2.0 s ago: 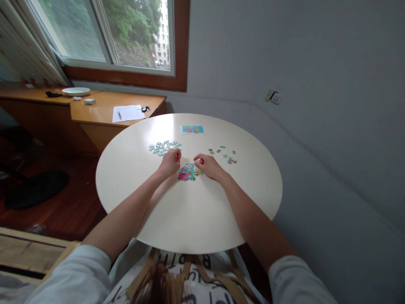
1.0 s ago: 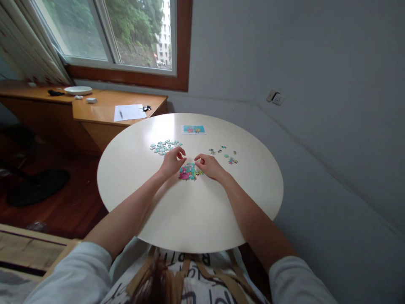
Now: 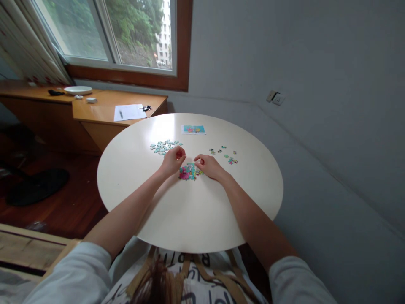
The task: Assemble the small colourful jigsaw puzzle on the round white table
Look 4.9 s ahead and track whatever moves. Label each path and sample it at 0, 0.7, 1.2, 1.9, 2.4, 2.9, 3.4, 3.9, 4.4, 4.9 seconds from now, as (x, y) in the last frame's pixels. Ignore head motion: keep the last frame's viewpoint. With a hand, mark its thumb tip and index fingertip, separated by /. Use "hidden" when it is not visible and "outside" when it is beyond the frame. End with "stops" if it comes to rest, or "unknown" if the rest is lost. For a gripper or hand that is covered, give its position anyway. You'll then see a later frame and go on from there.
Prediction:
left hand: (185, 157)/(183, 157) (182, 156)/(182, 154) (180, 156)/(181, 153) (179, 154)/(181, 152) (182, 150)/(185, 151) (180, 148)/(182, 154) (181, 147)/(185, 149) (180, 144)/(181, 154) (181, 150)/(184, 148) (181, 150)/(185, 150)
right hand: (196, 164)/(194, 163) (196, 164)/(194, 163) (196, 164)/(194, 163) (196, 164)/(194, 163) (195, 164)/(194, 164) (197, 162)/(194, 161) (232, 156)/(232, 154) (227, 162)/(227, 157) stops

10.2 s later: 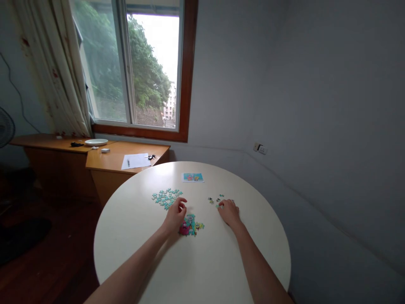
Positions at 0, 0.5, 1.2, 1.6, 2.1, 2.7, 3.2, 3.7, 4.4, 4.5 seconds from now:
green jigsaw piece: (218, 206) (216, 203) (216, 204) (216, 204) (214, 204) (193, 206) (190, 206) (186, 209) stops
left hand: (185, 206)/(187, 201) (185, 205)/(187, 201) (185, 206)/(187, 202) (185, 206)/(187, 202) (185, 206)/(187, 203) (189, 207)/(190, 206) (188, 207)/(188, 204) (183, 209)/(186, 210) stops
right hand: (220, 205)/(219, 204) (217, 204)/(219, 202) (217, 205)/(218, 203) (216, 206)/(217, 203) (214, 205)/(212, 203) (192, 205)/(192, 209) (191, 207)/(191, 208) (195, 209)/(192, 209) stops

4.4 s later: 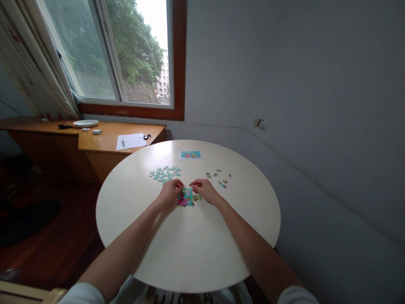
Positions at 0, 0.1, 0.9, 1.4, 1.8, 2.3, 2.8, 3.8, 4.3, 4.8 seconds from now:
right hand: (192, 187)/(189, 187) (192, 187)/(189, 188) (192, 187)/(189, 188) (191, 188)/(189, 188) (191, 187)/(188, 188) (192, 187)/(189, 187) (193, 185)/(190, 185) (193, 186)/(190, 186) (216, 176)/(213, 176) (225, 182)/(227, 181)

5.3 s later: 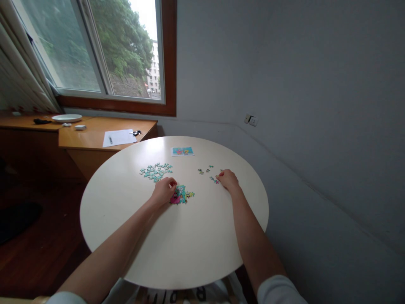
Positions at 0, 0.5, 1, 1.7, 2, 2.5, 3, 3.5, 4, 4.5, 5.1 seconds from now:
yellow and red jigsaw piece: (218, 177) (217, 176) (213, 170) (188, 185) (187, 192) (187, 194) (187, 194) (187, 194) (188, 195) (188, 195) (189, 200)
left hand: (173, 186)/(177, 187) (174, 187)/(177, 187) (186, 199)/(188, 188) (180, 190)/(180, 186) (180, 190)/(179, 186) (180, 190)/(179, 186) (180, 190)/(179, 185) (180, 190)/(179, 185) (180, 190)/(179, 185) (180, 190)/(179, 186) (177, 187)/(181, 186)
right hand: (217, 178)/(219, 178) (217, 178)/(218, 176) (214, 173)/(212, 169) (187, 185)/(191, 183) (185, 193)/(189, 191) (186, 193)/(189, 192) (185, 194)/(189, 193) (184, 195)/(189, 193) (187, 195)/(190, 192) (187, 195)/(191, 192) (205, 167)/(207, 168)

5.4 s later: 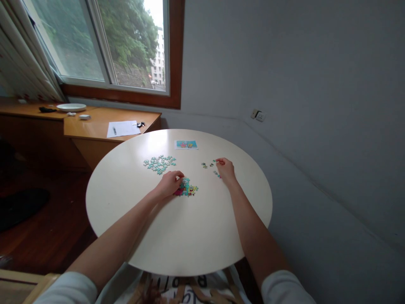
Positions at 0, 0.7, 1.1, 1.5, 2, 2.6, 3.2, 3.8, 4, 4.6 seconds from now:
right hand: (218, 164)/(215, 162) (207, 172)/(201, 171) (206, 170)/(203, 169) (204, 171)/(203, 169) (204, 172)/(203, 170) stops

